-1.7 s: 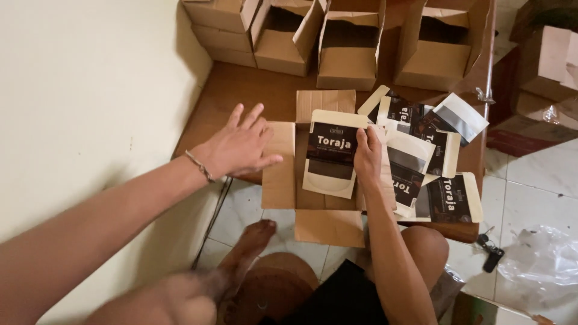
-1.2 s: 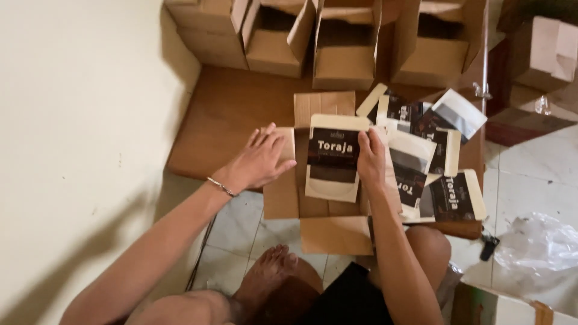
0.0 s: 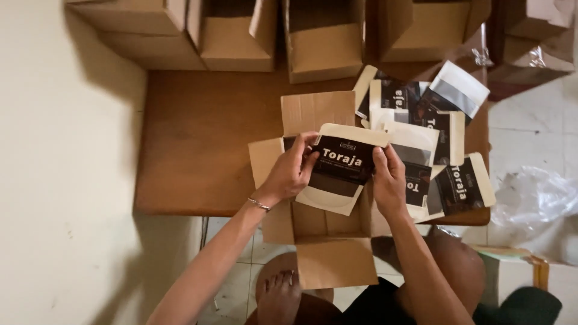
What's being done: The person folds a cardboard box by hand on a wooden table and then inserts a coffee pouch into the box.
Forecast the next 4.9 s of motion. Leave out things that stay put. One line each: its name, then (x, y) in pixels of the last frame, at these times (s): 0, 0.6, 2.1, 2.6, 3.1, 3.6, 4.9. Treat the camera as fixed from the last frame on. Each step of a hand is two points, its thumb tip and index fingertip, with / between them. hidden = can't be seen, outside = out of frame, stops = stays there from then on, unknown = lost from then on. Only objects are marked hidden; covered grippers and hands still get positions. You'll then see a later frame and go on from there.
left hand: (319, 154)/(319, 136) (319, 153)/(318, 132) (319, 155)/(316, 139) (318, 154)/(314, 136) (320, 154)/(315, 139) (320, 154)/(314, 139) (307, 155)/(308, 147)
right hand: (375, 149)/(368, 138) (370, 154)/(371, 141) (381, 137)/(368, 140) (374, 140)/(362, 145) (373, 141)/(361, 130) (381, 144)/(373, 138) (366, 139)/(356, 150)

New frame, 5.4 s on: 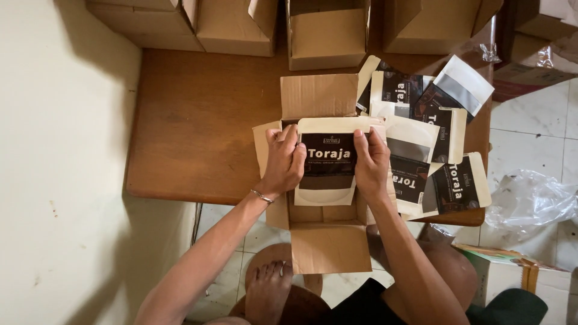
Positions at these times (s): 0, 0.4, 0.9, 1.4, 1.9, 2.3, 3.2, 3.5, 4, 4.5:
right hand: (360, 133)/(352, 143) (366, 133)/(355, 141) (356, 134)/(349, 136) (346, 134)/(346, 135) (355, 136)/(351, 138) (352, 137)/(359, 131) (355, 132)/(358, 125) (341, 135)/(359, 124) (353, 133)/(357, 125) (356, 132)/(356, 125)

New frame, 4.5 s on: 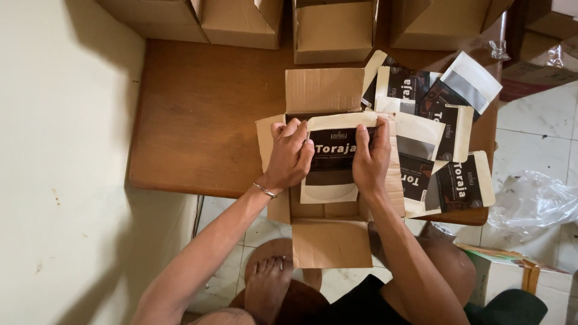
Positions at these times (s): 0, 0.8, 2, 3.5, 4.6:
right hand: (360, 127)/(361, 120) (349, 126)/(361, 121) (352, 124)/(373, 102) (331, 129)/(376, 99) (338, 125)/(377, 98)

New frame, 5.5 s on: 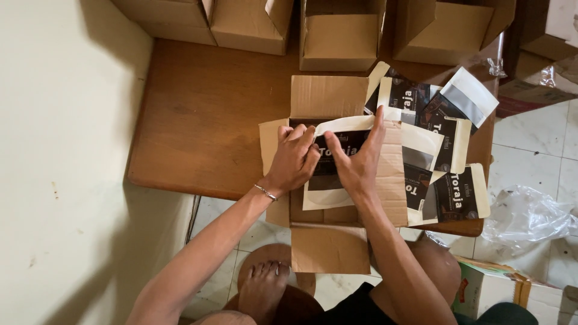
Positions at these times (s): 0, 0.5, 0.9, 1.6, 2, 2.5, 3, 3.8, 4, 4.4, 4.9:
left hand: (316, 147)/(318, 133) (317, 146)/(319, 133) (316, 146)/(318, 134) (318, 145)/(319, 133) (316, 146)/(317, 132) (317, 146)/(318, 132) (316, 145)/(317, 130) (317, 138)/(315, 124) (313, 136)/(316, 133) (313, 133)/(318, 135) (315, 130)/(318, 131)
right hand: (326, 136)/(381, 106) (337, 133)/(381, 106) (319, 139)/(381, 103) (316, 142)/(378, 104) (319, 140)/(378, 106) (318, 140)/(377, 104) (323, 137)/(374, 104) (344, 143)/(375, 107) (354, 148)/(384, 111) (354, 145)/(359, 132) (358, 143)/(354, 135)

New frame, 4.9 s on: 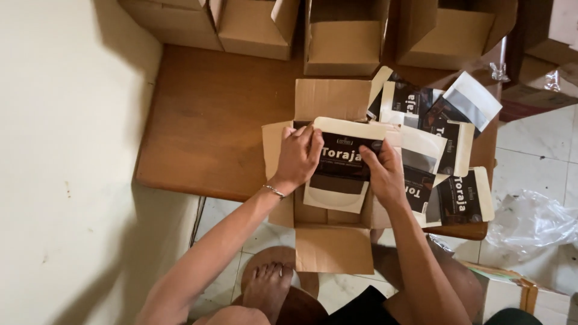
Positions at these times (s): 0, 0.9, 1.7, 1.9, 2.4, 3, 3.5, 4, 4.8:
black and cream Toraja coffee pouch: (340, 164) (341, 165) (342, 165) (341, 166) (337, 169) (353, 168) (353, 174) (342, 167) (339, 168)
left hand: (319, 133)/(322, 134) (325, 137)/(320, 139) (331, 135)/(321, 142) (319, 130)/(319, 141) (329, 133)/(323, 125) (330, 134)/(335, 125) (335, 135)/(342, 128) (327, 127)/(336, 127) (331, 131)/(335, 135)
right hand: (361, 145)/(357, 138) (359, 149)/(358, 132) (352, 156)/(357, 130) (350, 159)/(357, 132) (353, 168)/(355, 148) (379, 157)/(379, 149) (374, 155)/(374, 148) (361, 146)/(361, 141) (354, 148)/(356, 146)

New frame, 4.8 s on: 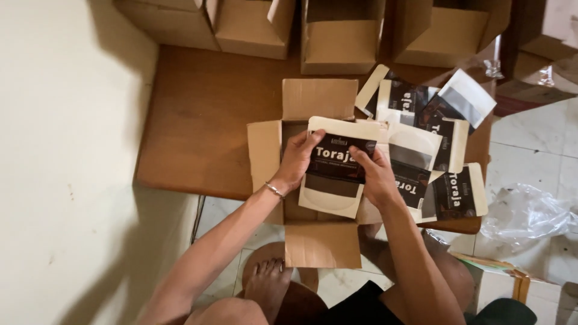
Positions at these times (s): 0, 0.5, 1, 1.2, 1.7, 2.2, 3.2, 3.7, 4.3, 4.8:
left hand: (329, 131)/(333, 134) (322, 131)/(329, 134) (321, 131)/(327, 142) (331, 134)/(329, 141) (319, 130)/(323, 141) (322, 130)/(326, 141) (334, 138)/(331, 142) (333, 134)/(332, 141) (320, 131)/(324, 141) (333, 132)/(329, 138)
right hand: (351, 147)/(353, 145) (351, 147)/(352, 145) (350, 148)/(349, 145) (347, 149)/(346, 145) (348, 149)/(347, 145) (347, 150)/(346, 145) stops

